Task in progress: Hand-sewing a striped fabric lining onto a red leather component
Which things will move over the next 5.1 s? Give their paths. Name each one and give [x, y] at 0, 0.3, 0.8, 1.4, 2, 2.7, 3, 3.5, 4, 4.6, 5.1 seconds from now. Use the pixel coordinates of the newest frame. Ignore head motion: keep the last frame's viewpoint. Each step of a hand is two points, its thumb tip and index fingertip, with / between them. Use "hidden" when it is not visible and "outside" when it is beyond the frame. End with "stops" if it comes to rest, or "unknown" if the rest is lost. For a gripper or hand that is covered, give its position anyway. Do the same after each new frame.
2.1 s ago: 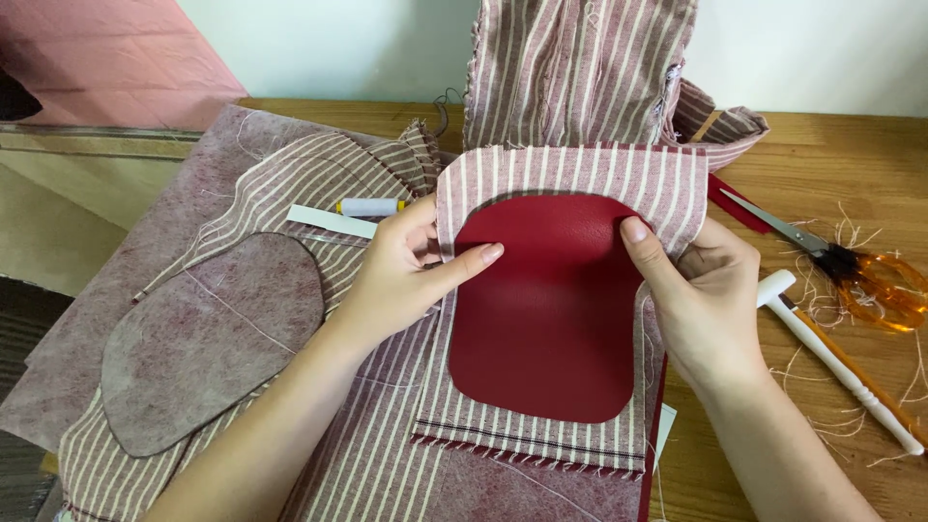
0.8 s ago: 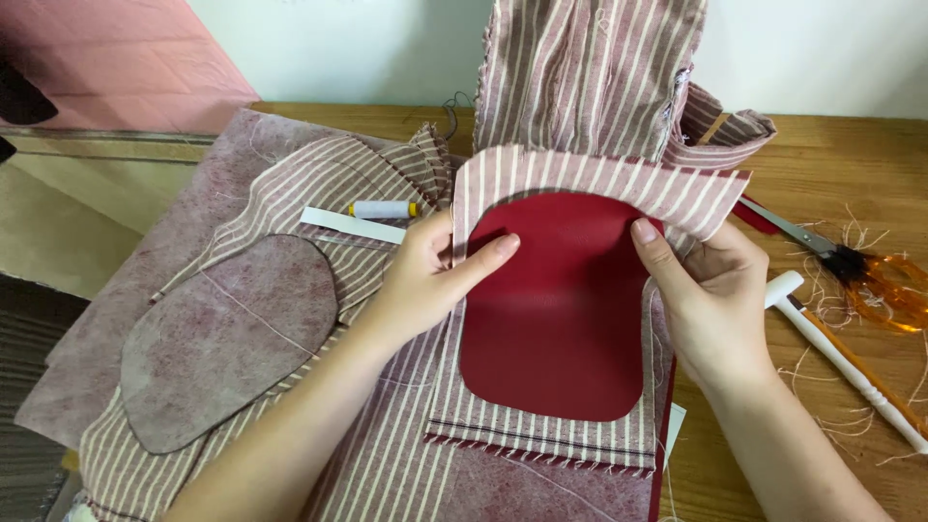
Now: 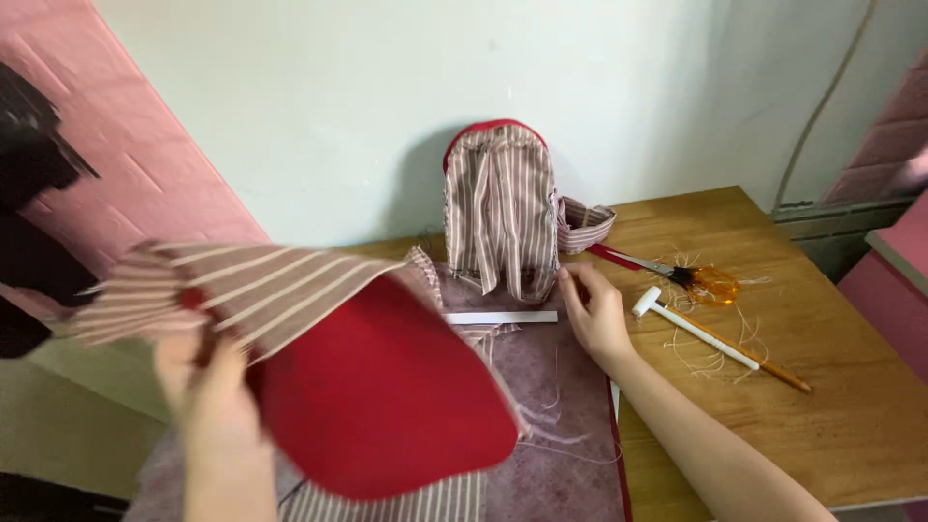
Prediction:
red leather panel with striped fabric lining: [355, 374] [280, 414] [254, 372] [266, 361] [282, 357] [287, 368] [288, 369] [287, 374] [337, 367] [495, 351] [501, 351]
sewing needle with white thread: hidden hidden [527, 360] [540, 317] [686, 262] [749, 245] [756, 242] [740, 234] [713, 238] [579, 233] [537, 255]
left hand: [252, 307]/[223, 278] [116, 383]/[65, 384] [109, 301]/[84, 265] [137, 301]/[111, 298] [172, 300]/[142, 313] [163, 303]/[144, 289] [173, 312]/[150, 306] [148, 318]/[130, 320] [254, 345]/[270, 304] [460, 279]/[449, 268] [477, 280]/[479, 259]
right hand: [563, 274]/[557, 276] [563, 275]/[563, 268] [524, 376]/[502, 367] [566, 335]/[546, 340] [705, 266]/[690, 258] [771, 249]/[783, 263] [803, 241]/[829, 267] [761, 269]/[769, 232] [723, 239]/[700, 250] [587, 238]/[579, 230] [547, 252]/[541, 251]

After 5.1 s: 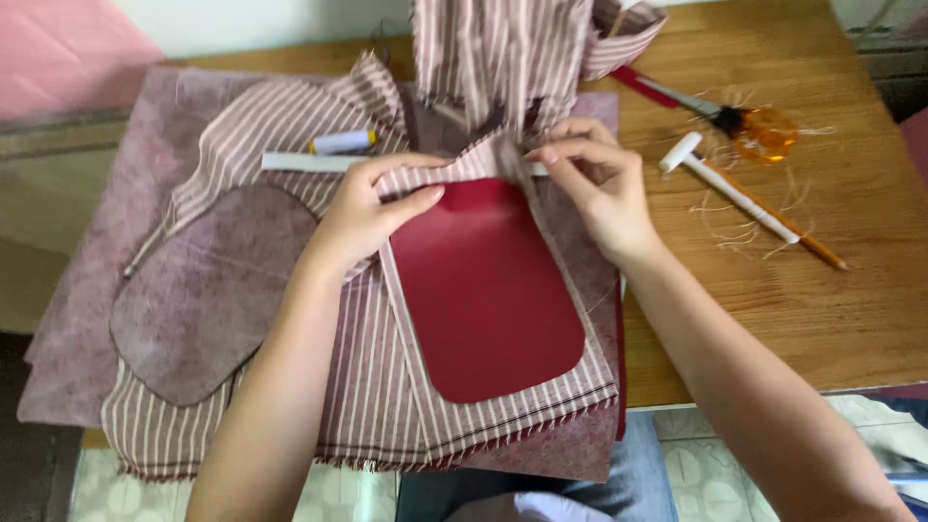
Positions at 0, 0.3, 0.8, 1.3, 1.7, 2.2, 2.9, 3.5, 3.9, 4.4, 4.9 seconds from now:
sewing needle with white thread: [531, 155] [526, 170] [528, 158] [518, 182] [508, 178] [500, 188] [493, 201] stops
left hand: [449, 195]/[450, 163] [444, 184]/[443, 153] [443, 196]/[436, 147] [441, 196]/[434, 149] [443, 187]/[436, 152] [446, 199]/[436, 158] [446, 204]/[441, 158] [433, 191]/[425, 156] [443, 196]/[436, 157] [440, 190]/[433, 155] [449, 189]/[438, 161]
right hand: [546, 152]/[538, 150] [545, 165]/[535, 166] [542, 154]/[536, 156] [537, 176]/[527, 178] [524, 179]/[517, 178] [516, 187]/[503, 181] [506, 204]/[498, 202] [501, 207]/[492, 204] [500, 215]/[494, 210] [498, 215]/[489, 207] [501, 206]/[493, 203]

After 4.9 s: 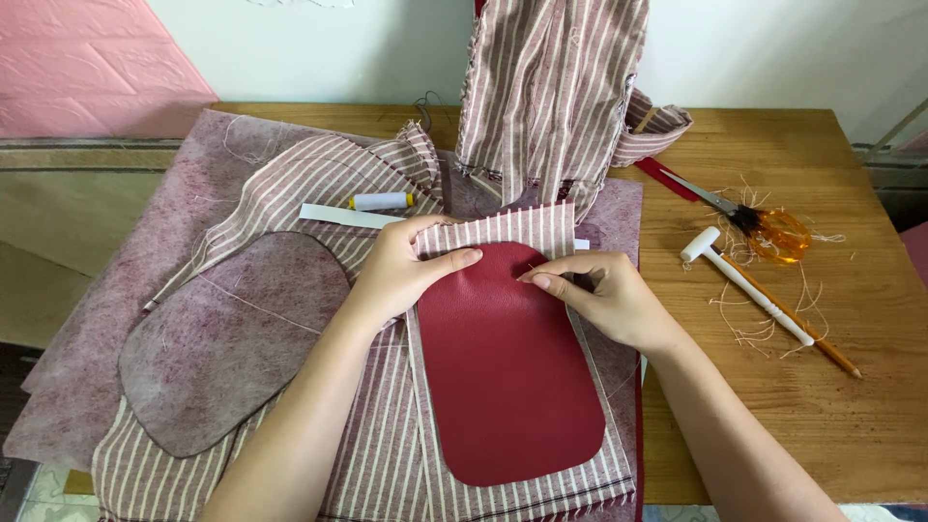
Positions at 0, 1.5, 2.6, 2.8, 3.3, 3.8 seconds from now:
left hand: [483, 257]/[473, 228] [468, 260]/[466, 223] stops

